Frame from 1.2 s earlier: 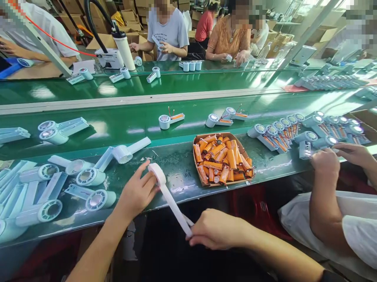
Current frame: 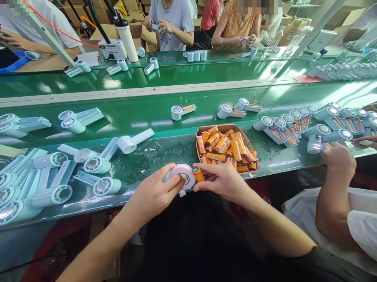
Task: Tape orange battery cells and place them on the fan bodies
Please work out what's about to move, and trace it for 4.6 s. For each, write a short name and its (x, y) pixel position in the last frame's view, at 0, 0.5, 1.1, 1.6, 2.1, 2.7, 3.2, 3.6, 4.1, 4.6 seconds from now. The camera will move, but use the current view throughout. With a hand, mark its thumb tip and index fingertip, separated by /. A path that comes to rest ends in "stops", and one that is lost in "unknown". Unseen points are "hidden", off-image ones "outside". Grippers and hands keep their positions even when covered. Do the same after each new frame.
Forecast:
white tape roll: (183, 177) (187, 172) (175, 175) (175, 175) (175, 175) (175, 175) (175, 175) (175, 174) (168, 158) (175, 165)
light blue fan body: (133, 141) (133, 141) (133, 141) (142, 150) (166, 122) (167, 122) (170, 117) (199, 101) stops
light blue fan body: (101, 159) (101, 159) (101, 159) (93, 161) (146, 120) (155, 123) stops
orange battery cell: (199, 175) (203, 171) (259, 134) (240, 153) (164, 91) (169, 115) (203, 104) stops
left hand: (175, 184)/(181, 182) (179, 180)/(188, 179) (164, 176)/(166, 169) (141, 154)/(141, 154) (164, 128)/(165, 128) (172, 118)/(173, 119) (173, 110)/(172, 108) (168, 181)/(172, 179) (164, 167)/(170, 165) (171, 173)/(176, 170)
right hand: (192, 189)/(189, 169) (202, 179)/(197, 162) (258, 132)/(263, 120) (242, 157)/(249, 143) (180, 111)/(182, 103) (180, 127)/(177, 124) (188, 106)/(185, 109) (235, 177)/(231, 180) (195, 224)/(198, 220) (230, 154)/(232, 145)

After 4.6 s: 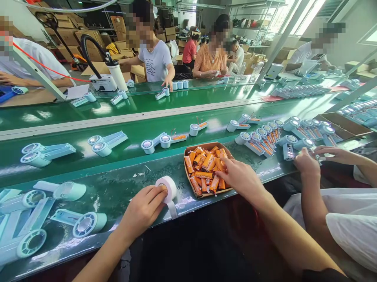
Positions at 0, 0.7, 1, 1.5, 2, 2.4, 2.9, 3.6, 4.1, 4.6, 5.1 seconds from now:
white tape roll: (166, 189) (180, 200) (182, 197) (178, 197) (149, 204) stops
light blue fan body: (152, 144) (152, 144) (152, 144) (152, 144) (152, 144) (165, 143) (162, 150) (163, 149) (171, 147) stops
orange battery cell: (223, 166) (196, 194) (198, 187) (193, 185) (246, 160) (225, 148) (166, 140) (165, 146) (177, 143) (179, 141) (175, 142)
left hand: (161, 198)/(167, 194) (173, 206)/(179, 206) (173, 208)/(182, 205) (173, 205)/(180, 203) (160, 174)/(158, 180) (160, 151)/(162, 148) (158, 151)/(159, 153) (159, 137)/(162, 140) (165, 137)/(167, 139) (168, 136)/(170, 138) (170, 136)/(173, 137)
right hand: (218, 171)/(219, 161) (196, 203)/(201, 208) (193, 193)/(189, 192) (186, 190)/(184, 189) (240, 161)/(248, 148) (221, 154)/(229, 141) (164, 143)/(163, 139) (163, 149)/(164, 149) (173, 145)/(169, 147) (177, 137)/(175, 138) (174, 146)/(174, 145)

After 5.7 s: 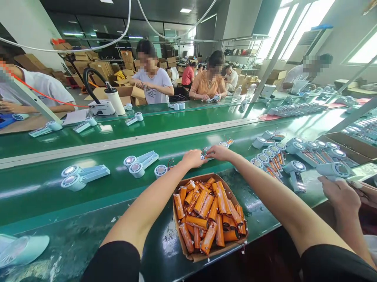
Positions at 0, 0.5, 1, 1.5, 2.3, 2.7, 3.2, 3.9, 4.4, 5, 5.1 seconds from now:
light blue fan body: (201, 160) (207, 160) (215, 154) (216, 153) (146, 276) (134, 245) (132, 234) (125, 236) (113, 233) (207, 150) (211, 156)
orange battery cell: hidden hidden (223, 150) (235, 161) (219, 218) (211, 218) (119, 248) (131, 237) (123, 229) hidden hidden
left hand: (207, 163)/(203, 158) (210, 162)/(205, 160) (213, 161)/(210, 157) (212, 155)/(210, 154) (144, 266)/(148, 265) (136, 234)/(139, 232) (145, 209)/(147, 210) (148, 205)/(148, 206) (135, 210)/(138, 200) (106, 233)/(113, 224) (120, 200)/(123, 193)
right hand: (207, 157)/(205, 157) (211, 155)/(208, 157) (217, 139)/(216, 139) (233, 139)/(235, 141) (228, 216)/(217, 207) (215, 207)/(214, 189) (153, 213)/(157, 200) (152, 219)/(159, 212) (154, 207)/(151, 207) (209, 146)/(212, 149) (202, 147)/(203, 147)

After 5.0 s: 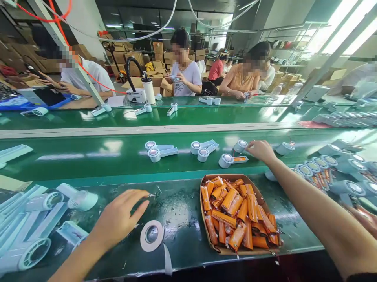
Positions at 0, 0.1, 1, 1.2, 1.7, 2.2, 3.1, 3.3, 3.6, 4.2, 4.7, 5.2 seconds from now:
white tape roll: (152, 235) (152, 235) (152, 235) (152, 235) (151, 236) (158, 236) (182, 263) (181, 258) (181, 247) (160, 236) stops
light blue fan body: (242, 146) (248, 153) (248, 153) (248, 153) (248, 153) (248, 153) (248, 153) (248, 153) (248, 153) (248, 153) hidden hidden
light blue fan body: (200, 146) (200, 146) (170, 179) (172, 185) (172, 189) (172, 189) (172, 189) (172, 189) (172, 189) (172, 189) (180, 160) (183, 159)
light blue fan body: (207, 152) (207, 152) (184, 174) (185, 180) (186, 190) stops
light blue fan body: (156, 146) (156, 146) (126, 184) stops
light blue fan body: (161, 154) (161, 154) (134, 195) (131, 202) stops
orange battery cell: hidden hidden hidden hidden hidden hidden outside outside outside outside (244, 215) (190, 157)
left hand: (144, 202)/(147, 197) (153, 178)/(153, 173) (129, 202)/(132, 185) (149, 236)/(155, 213) (150, 262)/(153, 249) (147, 253)/(161, 246) (166, 271)/(183, 274) (168, 271)/(181, 270) (174, 264)/(186, 260) (173, 210)/(173, 189) (168, 170)/(177, 165) (182, 155)/(183, 157)
right hand: (239, 144)/(241, 148) (231, 143)/(231, 144) (167, 195)/(160, 189) (168, 210)/(159, 193) outside (224, 220)/(221, 214) (205, 271)/(199, 266) (205, 278)/(200, 237) (200, 256)/(199, 232) (242, 235)/(256, 220) (249, 201)/(264, 186) (192, 157)/(188, 154)

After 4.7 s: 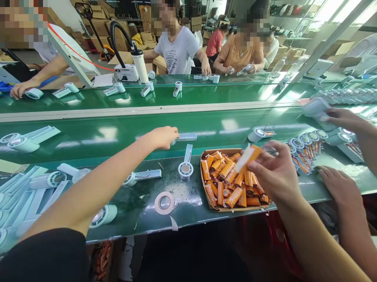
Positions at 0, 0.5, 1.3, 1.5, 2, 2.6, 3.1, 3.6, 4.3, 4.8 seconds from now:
white tape roll: (164, 203) (164, 203) (164, 203) (164, 202) (179, 204) (164, 201) (169, 204) (174, 207) (199, 226) (197, 224)
light blue fan body: (179, 138) (182, 137) (189, 141) stops
orange battery cell: (249, 158) (189, 132) (197, 143) stops
orange battery cell: hidden hidden hidden (246, 172) (220, 196) (200, 279) outside (237, 215) (214, 216) (213, 227)
left hand: (168, 149)/(177, 144) (181, 134)/(181, 137) (179, 164)/(180, 161) (158, 211)/(165, 205) (173, 217)/(183, 212) (163, 215)/(171, 209) (164, 217)/(176, 212) (167, 218)/(179, 214) (192, 236)/(199, 233) (184, 230)/(185, 242)
right hand: (248, 165)/(262, 152) (191, 136)/(187, 134) (224, 152)/(222, 151) (244, 175)/(243, 164) (220, 200)/(228, 180) outside/(191, 264) outside/(193, 265) (242, 229)/(248, 212) (218, 232)/(218, 221) (208, 242)/(204, 229)

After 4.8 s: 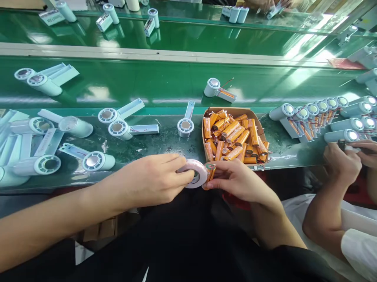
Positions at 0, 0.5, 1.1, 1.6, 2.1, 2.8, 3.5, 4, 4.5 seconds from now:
white tape roll: (192, 173) (196, 169) (168, 158) (168, 158) (168, 158) (168, 158) (171, 158) (173, 163) (178, 158)
light blue fan body: (187, 122) (187, 122) (187, 122) (188, 106) (190, 95) (194, 95) (210, 79) stops
orange battery cell: (210, 173) (222, 151) (248, 128) (248, 111) (204, 86) (198, 95) (220, 75) stops
left hand: (179, 176)/(179, 186) (191, 179)/(194, 183) (185, 138)/(185, 126) (178, 115)/(180, 114) (186, 98)/(187, 99) (198, 89)/(196, 94) (175, 153)/(178, 148) (169, 177)/(175, 167) (167, 168)/(184, 159)
right hand: (202, 186)/(198, 177) (215, 159)/(214, 155) (243, 143)/(256, 130) (231, 129)/(256, 128) (201, 90)/(200, 84) (198, 102)/(194, 95) (244, 142)/(239, 150) (177, 215)/(188, 220) (234, 156)/(225, 154)

